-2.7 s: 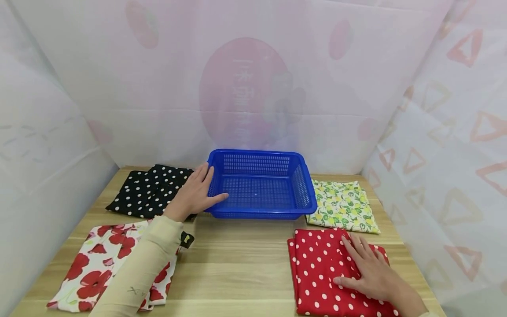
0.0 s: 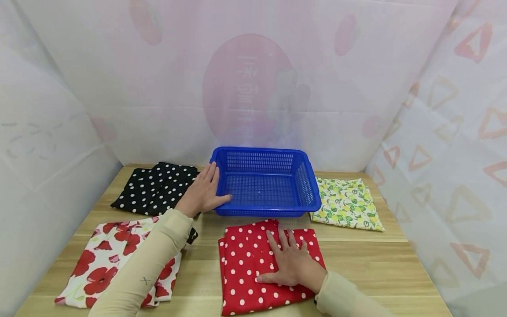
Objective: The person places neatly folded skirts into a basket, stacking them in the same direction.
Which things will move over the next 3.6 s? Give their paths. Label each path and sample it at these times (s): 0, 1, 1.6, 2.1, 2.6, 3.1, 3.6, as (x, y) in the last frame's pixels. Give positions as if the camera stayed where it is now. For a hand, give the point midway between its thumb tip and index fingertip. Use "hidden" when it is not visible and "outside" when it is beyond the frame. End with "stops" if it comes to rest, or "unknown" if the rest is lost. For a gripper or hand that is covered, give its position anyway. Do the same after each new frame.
red polka-dot folded skirt: (271, 266) (271, 265) (271, 266) (275, 269) (276, 271) (273, 273) (270, 237)
left hand: (218, 181) (193, 206) (214, 244) (221, 250) (225, 249) (222, 249) (212, 214)
right hand: (257, 254) (312, 241) (308, 247) (302, 251) (301, 255) (300, 255) (301, 218)

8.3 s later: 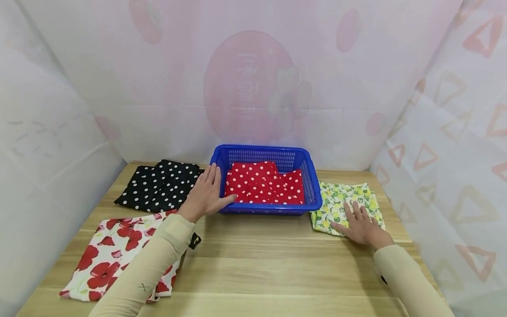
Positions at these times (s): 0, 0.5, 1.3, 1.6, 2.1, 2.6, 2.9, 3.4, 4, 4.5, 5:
lemon-print folded skirt: (347, 208) (349, 220) (349, 246) (341, 253) (321, 258) (298, 258) (285, 259) (279, 259) (282, 259) stops
right hand: (331, 213) (335, 224) (336, 251) (327, 257) (307, 264) (283, 265) (270, 267) (275, 259) (313, 242) (315, 245) (308, 254)

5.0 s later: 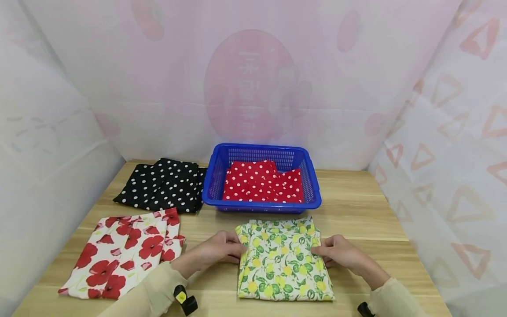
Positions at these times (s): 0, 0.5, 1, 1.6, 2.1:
lemon-print folded skirt: (283, 258) (283, 260) (282, 265) (273, 224) (262, 182)
left hand: (239, 248) (238, 246) (231, 248) (222, 206) (217, 166)
right hand: (307, 253) (313, 253) (312, 254) (308, 216) (292, 174)

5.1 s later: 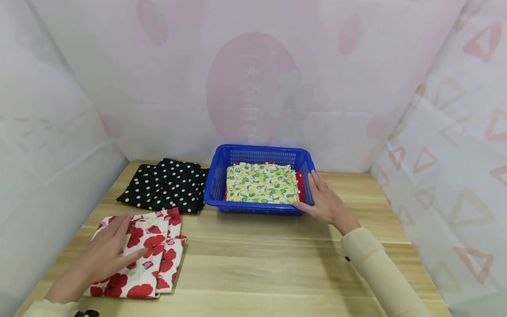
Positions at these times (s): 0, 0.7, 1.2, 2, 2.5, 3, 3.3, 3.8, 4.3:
white folded skirt with red poppies: (131, 253) (131, 253) (138, 254) (172, 258) (202, 259) (233, 259) (249, 258) (255, 257) (255, 257)
left hand: (134, 231) (135, 242) (143, 243) (177, 248) (205, 248) (235, 248) (250, 248) (252, 245) (214, 227)

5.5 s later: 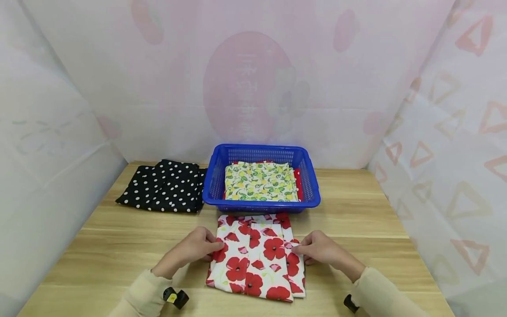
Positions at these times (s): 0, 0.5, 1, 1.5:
white folded skirt with red poppies: (257, 255) (262, 259) (263, 266) (267, 259)
left hand: (215, 247) (219, 254) (218, 261) (219, 252)
right hand: (288, 252) (282, 253) (282, 253) (287, 241)

